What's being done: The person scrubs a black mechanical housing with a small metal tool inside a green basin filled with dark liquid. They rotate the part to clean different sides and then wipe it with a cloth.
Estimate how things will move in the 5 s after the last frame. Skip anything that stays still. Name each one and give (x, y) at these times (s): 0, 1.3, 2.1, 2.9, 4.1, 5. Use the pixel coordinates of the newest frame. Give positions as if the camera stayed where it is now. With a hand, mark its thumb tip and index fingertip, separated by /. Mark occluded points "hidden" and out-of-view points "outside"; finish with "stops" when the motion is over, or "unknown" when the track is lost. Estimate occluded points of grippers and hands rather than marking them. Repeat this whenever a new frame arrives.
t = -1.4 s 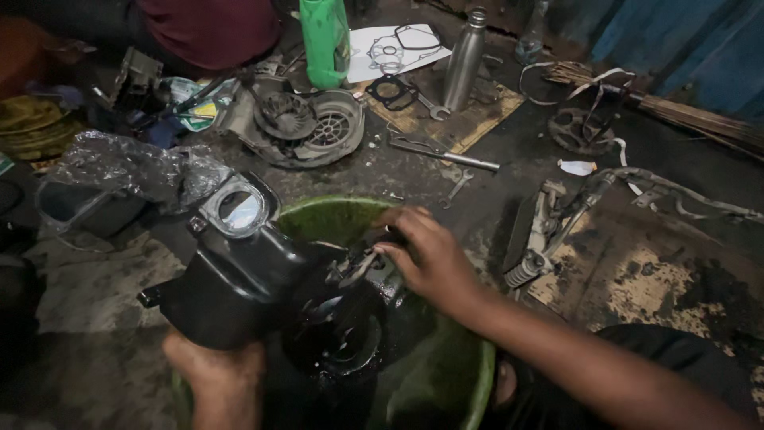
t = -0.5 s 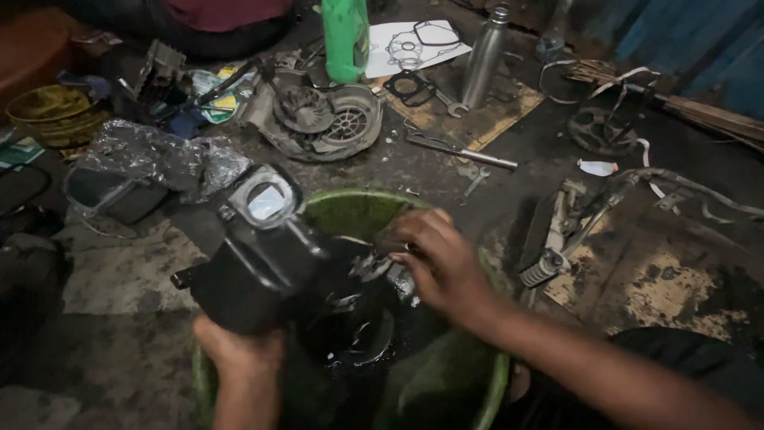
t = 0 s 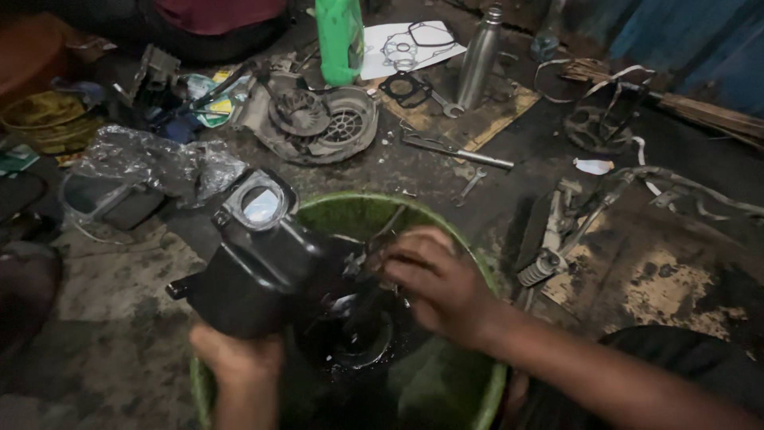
black plastic engine housing: (263, 268) (292, 262) (303, 269) (300, 267) (308, 268) (308, 261)
small metal-banded brush: (375, 258) (394, 245) (381, 284) (382, 258) (383, 261) (370, 284)
left hand: (212, 297)/(225, 261) (223, 302)/(233, 267) (244, 294)/(255, 267) (243, 287)/(256, 256) (237, 297)/(256, 274) (233, 289)/(254, 263)
right hand: (410, 283)/(389, 268) (407, 244)/(402, 238) (410, 302)/(399, 293) (411, 268)/(393, 256) (402, 267)/(402, 259) (403, 309)/(386, 292)

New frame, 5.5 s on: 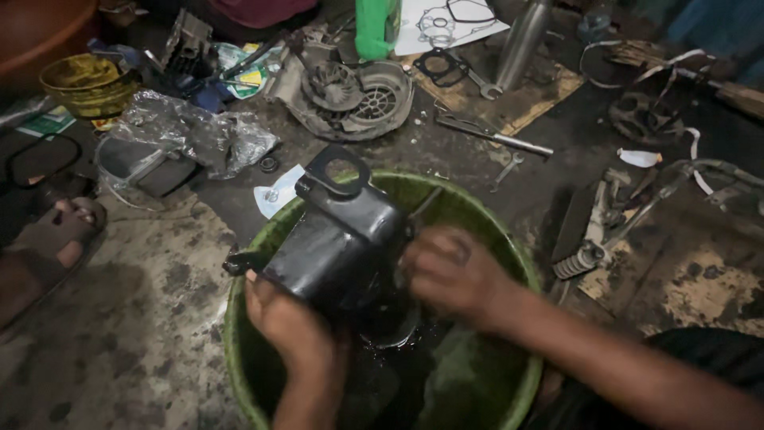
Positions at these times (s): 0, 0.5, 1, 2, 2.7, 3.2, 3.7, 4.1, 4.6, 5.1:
black plastic engine housing: (339, 242) (315, 245) (306, 245) (328, 242) (329, 237) (329, 234) (338, 232) (330, 250) (306, 242) (278, 242)
small metal-banded brush: (403, 270) (415, 245) (452, 224) (410, 248) (411, 257) (411, 260) (421, 248) (432, 246) (447, 233) (459, 222)
left hand: (261, 273)/(281, 251) (262, 267)/(266, 238) (252, 263)/(266, 233) (276, 268)/(285, 242) (273, 269)/(280, 242) (259, 269)/(279, 246) (261, 277)/(286, 257) (272, 269)/(284, 248) (247, 261)/(260, 233) (229, 260)/(236, 232)
right hand: (429, 298)/(423, 284) (440, 268)/(435, 257) (456, 239)/(455, 218) (440, 254)/(420, 247) (433, 271)/(424, 256) (434, 274)/(434, 271) (446, 248)/(440, 242) (458, 256)/(456, 249) (457, 240)/(455, 222) (457, 217)/(458, 211)

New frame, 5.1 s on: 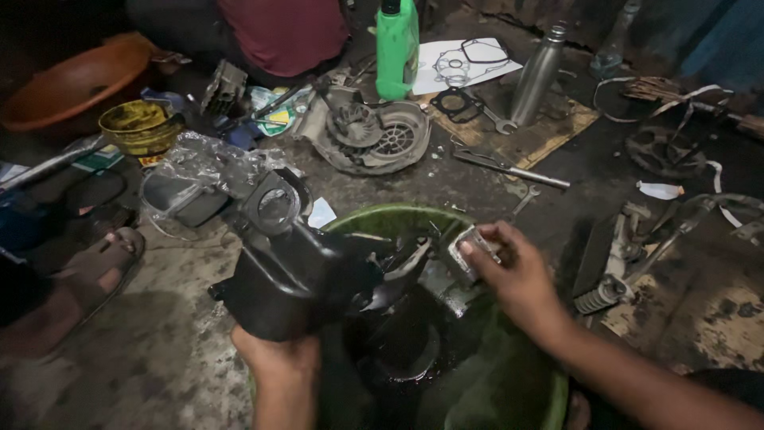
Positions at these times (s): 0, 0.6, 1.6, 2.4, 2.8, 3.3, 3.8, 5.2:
black plastic engine housing: (298, 270) (298, 276) (354, 285) (371, 285) (359, 284) (344, 275) (330, 278) (357, 261)
small metal-banded brush: (470, 252) (492, 234) (458, 262) (451, 254) (454, 256) (484, 236) (488, 236) (508, 218)
left hand: (254, 287)/(261, 261) (252, 290)/(268, 265) (299, 301)/(311, 277) (323, 300)/(335, 275) (311, 299)/(325, 271) (294, 289)/(310, 263) (285, 288)/(302, 265) (294, 277)/(304, 251)
right hand: (468, 248)/(469, 242) (479, 239)/(489, 224) (453, 277)/(460, 251) (455, 276)/(459, 248) (454, 274)/(456, 248) (474, 241)/(487, 225) (482, 238)/(479, 235) (506, 214)/(508, 211)

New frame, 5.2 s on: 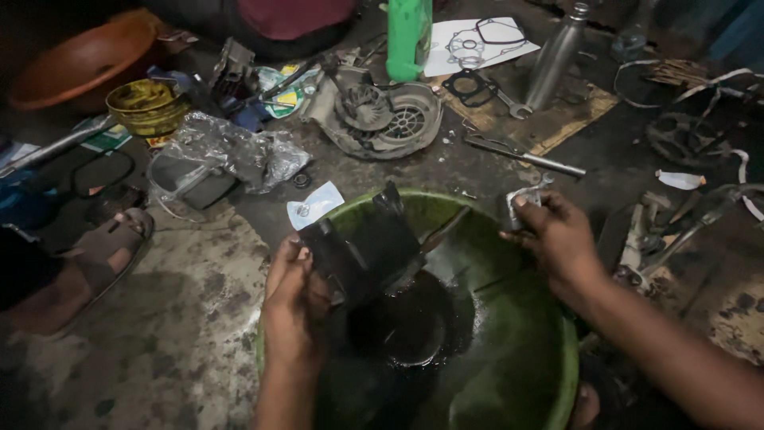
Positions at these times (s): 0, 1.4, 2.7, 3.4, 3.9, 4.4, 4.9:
black plastic engine housing: (364, 247) (399, 251) (407, 262) (395, 276) (375, 271) (353, 278) (363, 277)
small metal-banded brush: (523, 207) hidden hidden (541, 225) (519, 280) (496, 290) (491, 294)
left hand: (299, 263)/(309, 236) (396, 277)/(392, 265) (403, 274)/(408, 267) (311, 298)/(321, 259) (284, 320)/(280, 278) (302, 312)/(297, 291) (296, 318)/(297, 273)
right hand: (522, 202)/(523, 200) (430, 274)/(422, 254) (439, 278)/(429, 253) (537, 222)/(535, 222) (517, 279)/(514, 274) (496, 288)/(494, 284) (491, 286)/(490, 284)

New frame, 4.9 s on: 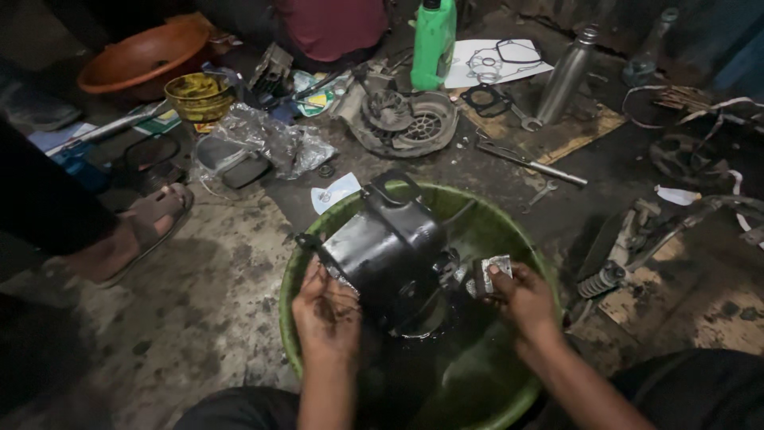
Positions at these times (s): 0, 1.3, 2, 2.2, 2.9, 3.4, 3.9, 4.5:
black plastic engine housing: (382, 248) (363, 268) (372, 294) (367, 288) (374, 274) (375, 272) (375, 268) (373, 263)
small metal-banded brush: (492, 275) (504, 271) (479, 286) (476, 287) (424, 315) (427, 319) hidden hidden
left hand: (324, 277)/(326, 242) (296, 282)/(300, 269) (309, 285)/(315, 273) (305, 282)/(317, 271) (333, 261)/(331, 249) stops
right hand: (493, 268)/(492, 266) (502, 266)/(502, 265) (479, 281)/(478, 280) (473, 284)/(473, 286) (433, 320)/(431, 303) (434, 330)/(433, 305) (430, 337)/(421, 317) (439, 354)/(428, 331)

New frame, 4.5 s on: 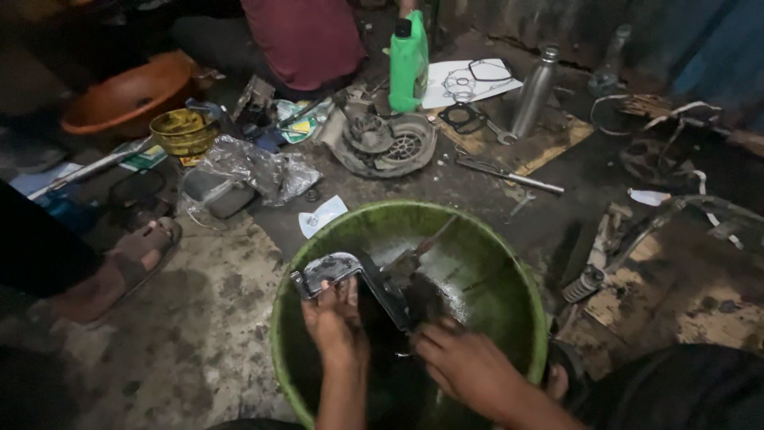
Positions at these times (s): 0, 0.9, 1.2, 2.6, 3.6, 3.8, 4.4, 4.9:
black plastic engine housing: (361, 284) (361, 281) (365, 294) (367, 304) (365, 253) (369, 241) (325, 250) (321, 234)
small metal-banded brush: hidden hidden (447, 317) (436, 317) (488, 257) (491, 266) (451, 245) (410, 243)
left hand: (325, 285)/(316, 275) (324, 282)/(315, 273) (324, 285)/(316, 276) (306, 310)/(312, 308) (381, 271)/(387, 301) (385, 264)/(380, 303) (367, 278)/(358, 282) (370, 261)/(370, 257)
right hand: (430, 370)/(417, 348) (430, 363)/(419, 331) (441, 323)/(442, 298) (435, 325)/(438, 304) (483, 253)/(489, 244) (499, 247)/(486, 250) (447, 248)/(456, 235) (418, 250)/(418, 230)

